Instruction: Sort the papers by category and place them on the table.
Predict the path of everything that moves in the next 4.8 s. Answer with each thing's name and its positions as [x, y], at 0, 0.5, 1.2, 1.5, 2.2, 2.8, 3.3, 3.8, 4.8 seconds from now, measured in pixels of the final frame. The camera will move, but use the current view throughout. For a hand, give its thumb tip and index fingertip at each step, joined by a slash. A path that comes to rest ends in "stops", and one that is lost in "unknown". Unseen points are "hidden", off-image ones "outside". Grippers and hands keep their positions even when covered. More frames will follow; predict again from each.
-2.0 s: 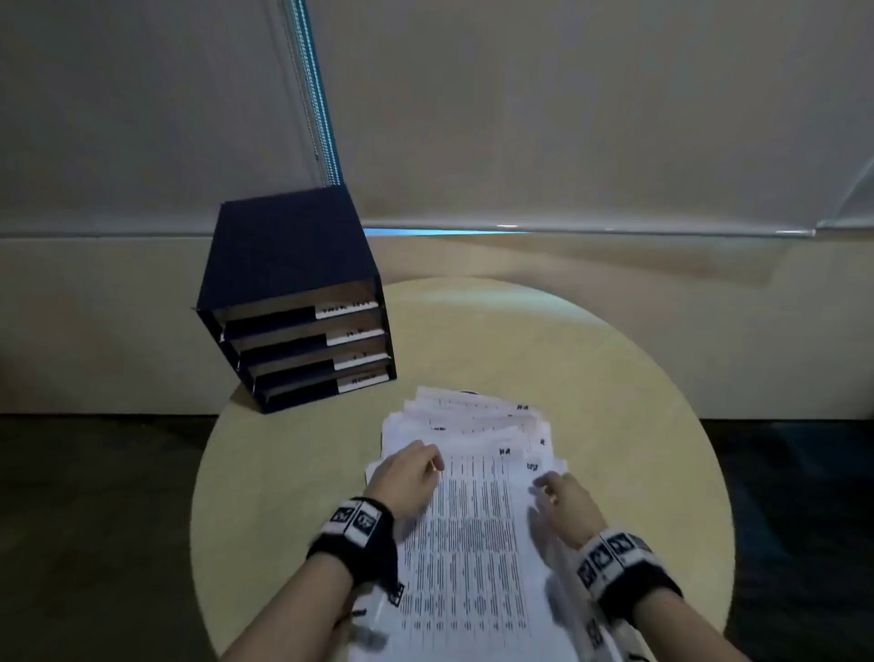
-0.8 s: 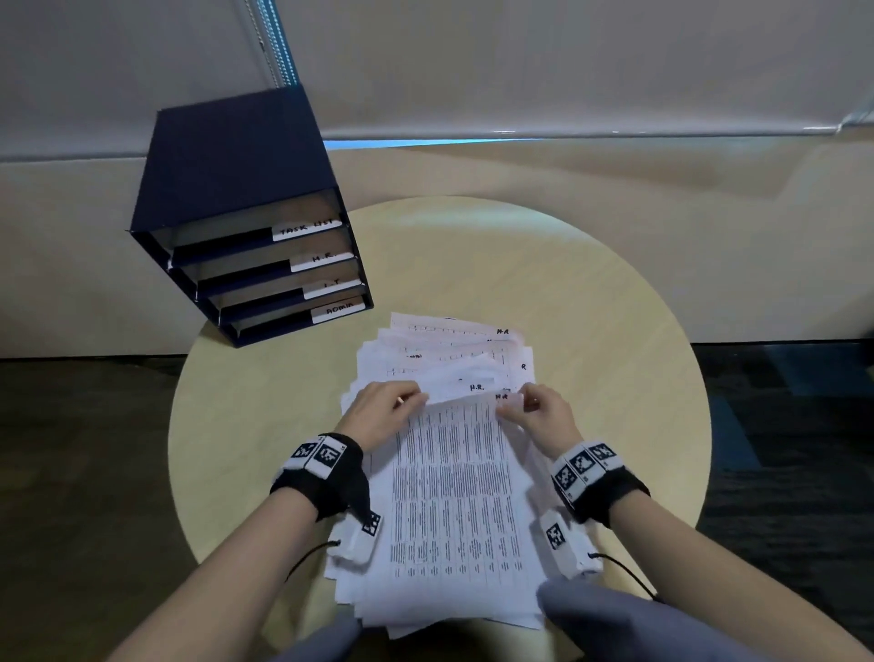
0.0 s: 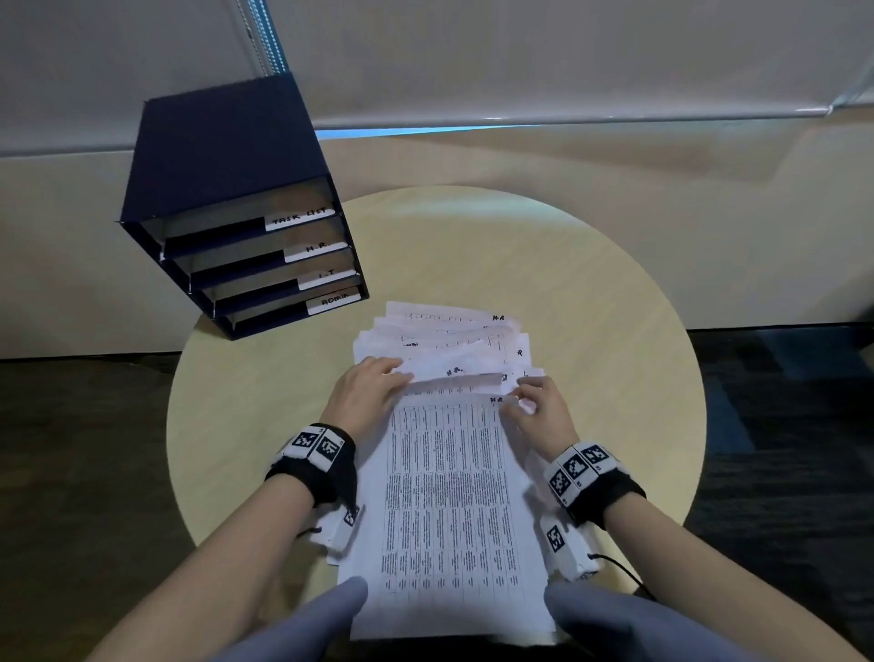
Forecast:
stack of printed papers marked H.R.: [448, 508] [468, 511] [459, 515] [467, 514] [465, 513] [470, 511] [464, 509] [465, 518] [459, 518]
single printed sheet marked H.R.: hidden hidden hidden hidden hidden hidden [454, 361] [457, 360] [399, 276]
left hand: [402, 387]/[409, 381] [380, 406]/[373, 388] [408, 401]/[401, 406] [399, 395]/[397, 385] [416, 414]/[419, 414] [435, 370]/[441, 371] [429, 371]/[437, 375] [455, 365]/[463, 361] [330, 225]/[345, 221]
right hand: [503, 401]/[503, 407] [519, 407]/[526, 383] [496, 404]/[492, 403] [519, 417]/[525, 392] [507, 408]/[506, 402] [514, 413]/[512, 407] [495, 416]/[495, 414] [489, 425]/[491, 416] [506, 419]/[502, 413]

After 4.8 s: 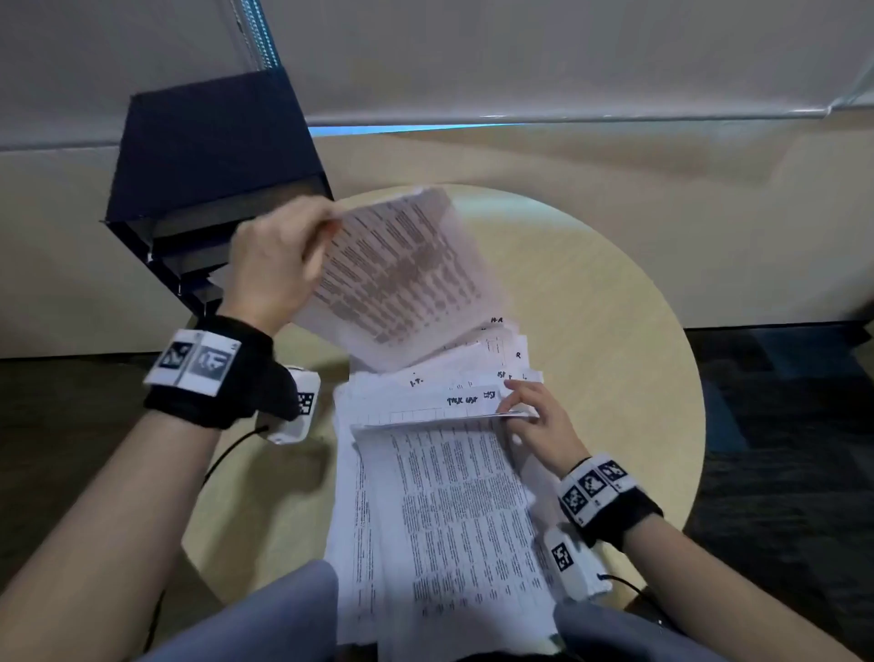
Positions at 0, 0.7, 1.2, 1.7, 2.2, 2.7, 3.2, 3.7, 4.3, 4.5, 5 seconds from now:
stack of printed papers marked H.R.: [457, 525] [467, 509] [451, 513] [451, 515] [451, 518] [450, 522] [452, 521] [450, 532] [452, 531] [452, 522] [464, 521]
single printed sheet marked H.R.: [396, 280] [439, 380] hidden hidden hidden hidden hidden hidden hidden hidden hidden
left hand: [324, 227]/[340, 222] [405, 384]/[414, 384] [409, 378]/[408, 376] [418, 377]/[413, 390] [406, 383]/[404, 386] [418, 382]/[410, 398] [409, 385]/[411, 380] [414, 391]/[412, 385] [427, 397]/[412, 403] [436, 393]/[425, 401] [458, 389]/[442, 392]
right hand: [505, 424]/[501, 419] [508, 401]/[498, 388] [487, 410]/[485, 404] [478, 409]/[483, 409] [476, 410]/[485, 411] [469, 414]/[477, 410] [477, 414]/[486, 412] [476, 425]/[482, 416] [473, 427]/[481, 418] [475, 418]/[485, 408] [494, 417]/[499, 398]

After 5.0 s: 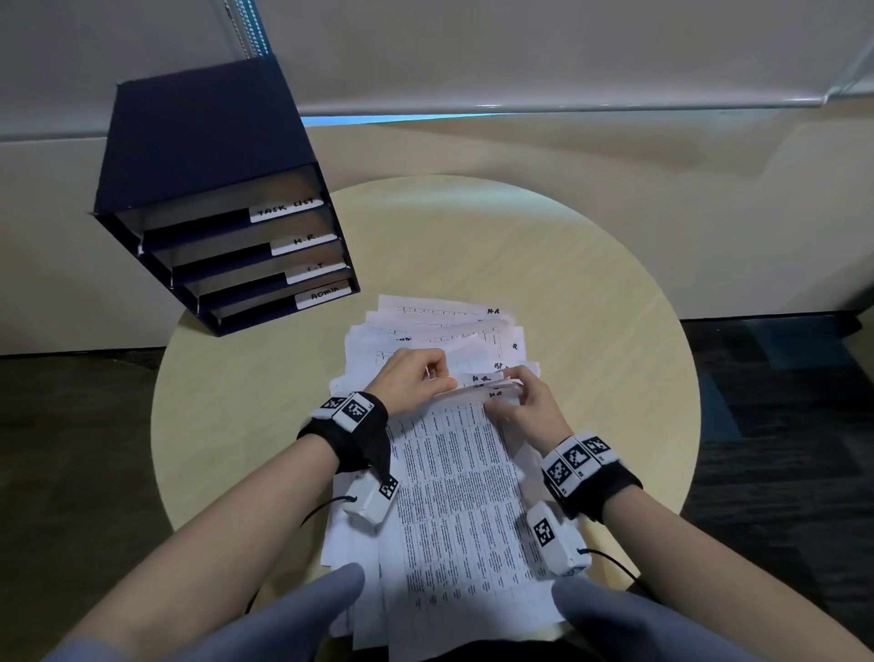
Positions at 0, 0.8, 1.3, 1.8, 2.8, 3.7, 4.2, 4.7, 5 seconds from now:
stack of printed papers marked H.R.: [462, 512] [484, 482] [482, 493] [483, 489] [473, 502] [475, 490] [468, 488] stops
single printed sheet marked H.R.: hidden [447, 311] [447, 311] [447, 311] [412, 282] [429, 349] hidden hidden hidden
left hand: [455, 381]/[439, 384] [434, 357]/[450, 340] [433, 353]/[444, 348] [452, 351]/[445, 353] [363, 238]/[371, 246] [391, 388]/[386, 372] [418, 372]/[412, 361] [429, 362]/[428, 364] [428, 373]/[426, 376]
right hand: [491, 408]/[496, 389] [486, 368]/[477, 362] [492, 385]/[486, 381] [474, 391]/[465, 376] [477, 397]/[469, 389] [498, 386]/[490, 377] [486, 395]/[483, 370] [485, 390]/[497, 391] [478, 385]/[481, 380]

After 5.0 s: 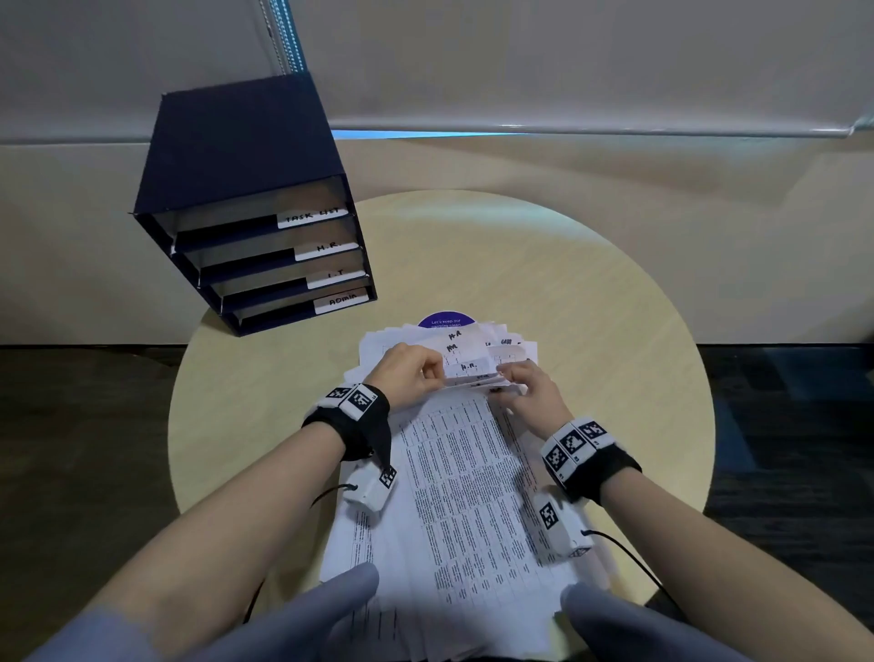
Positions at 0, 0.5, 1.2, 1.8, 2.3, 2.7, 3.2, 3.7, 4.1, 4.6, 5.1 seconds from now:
stack of printed papers marked H.R.: [472, 502] [472, 505] [469, 504] [467, 493] [466, 486] [465, 486] [468, 489] [475, 490] [478, 495] [477, 263] [442, 308]
left hand: [441, 383]/[439, 386] [432, 382]/[434, 381] [419, 369]/[417, 353] [439, 369]/[430, 381] [417, 355]/[415, 356] [443, 358]/[428, 363] [409, 339]/[414, 359] [410, 365]/[402, 378] [418, 401]/[409, 388] [400, 264]/[394, 233] [383, 295]/[367, 282]
right hand: [489, 398]/[493, 392] [498, 403]/[506, 380] [494, 400]/[494, 392] [483, 392]/[478, 383] [489, 388]/[492, 378] [492, 382]/[498, 344] [510, 388]/[504, 376] [510, 397]/[515, 362] [534, 395]/[531, 389] [554, 248]/[562, 227] [490, 285]/[516, 269]

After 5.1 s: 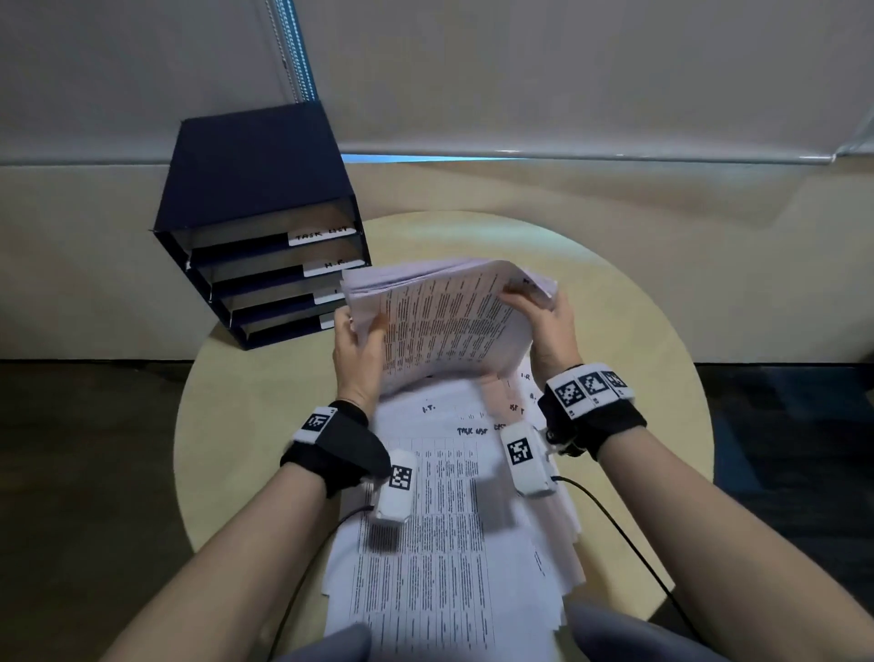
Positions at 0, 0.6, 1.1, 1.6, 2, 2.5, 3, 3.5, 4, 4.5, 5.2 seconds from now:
stack of printed papers marked H.R.: [448, 321] [444, 303] [409, 261] [250, 437] [269, 459] [258, 456] stops
stack of printed papers marked Task List: [430, 546] [430, 546] [430, 546] [430, 546] [422, 540] [435, 533] [436, 562] [435, 567] [447, 570] [446, 564] [443, 575]
left hand: [390, 309]/[375, 297] [404, 337]/[401, 322] [353, 293]/[346, 288] [191, 469]/[188, 455] [213, 491]/[184, 474] [420, 411]/[429, 400] [410, 426]/[417, 419] [425, 434]/[426, 437] [422, 440]/[418, 419] [425, 425]/[427, 426] [412, 441]/[417, 430]
right hand: [493, 300]/[517, 285] [508, 319]/[511, 299] [488, 315]/[497, 295] [494, 453]/[489, 417] [498, 427]/[502, 430] [508, 426]/[501, 428] [517, 457]/[510, 459] [508, 455]/[500, 445] [505, 449]/[504, 450] [507, 444]/[505, 445] [504, 457]/[502, 457]

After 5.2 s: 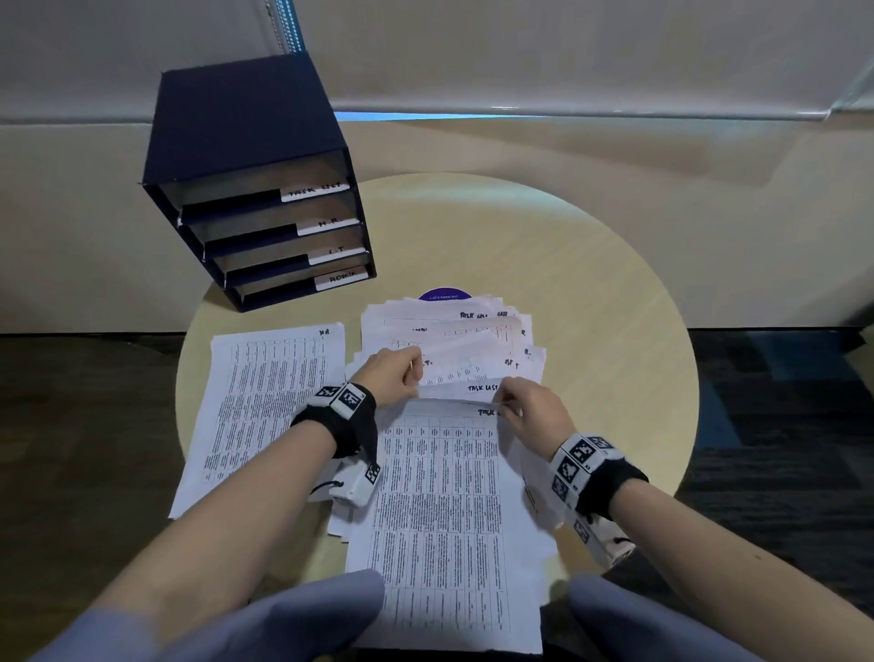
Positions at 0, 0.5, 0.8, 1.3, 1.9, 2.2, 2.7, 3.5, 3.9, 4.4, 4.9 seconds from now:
stack of printed papers marked Task List: [441, 519] [446, 519] [461, 512] [489, 495] [485, 498] [487, 503] [481, 499] stops
single printed sheet marked Task List: hidden hidden hidden hidden [479, 368] [481, 369] [460, 359] [461, 365] [450, 365] stops
left hand: [410, 393]/[415, 382] [436, 396]/[429, 394] [439, 402]/[435, 404] [428, 362]/[446, 354] [434, 360]/[449, 373] [446, 374]/[449, 354] [415, 355]/[417, 353] [415, 380]/[423, 365] [389, 389]/[394, 367] [405, 386]/[400, 385] [403, 356]/[399, 368]
right hand: [499, 406]/[498, 406] [509, 405]/[504, 406] [519, 410]/[509, 407] [526, 391]/[522, 389] [513, 392]/[506, 392] [513, 398]/[510, 400] [509, 391]/[507, 393] [508, 401]/[501, 398] [501, 401]/[499, 399] [500, 401]/[496, 398] [500, 394]/[496, 393]

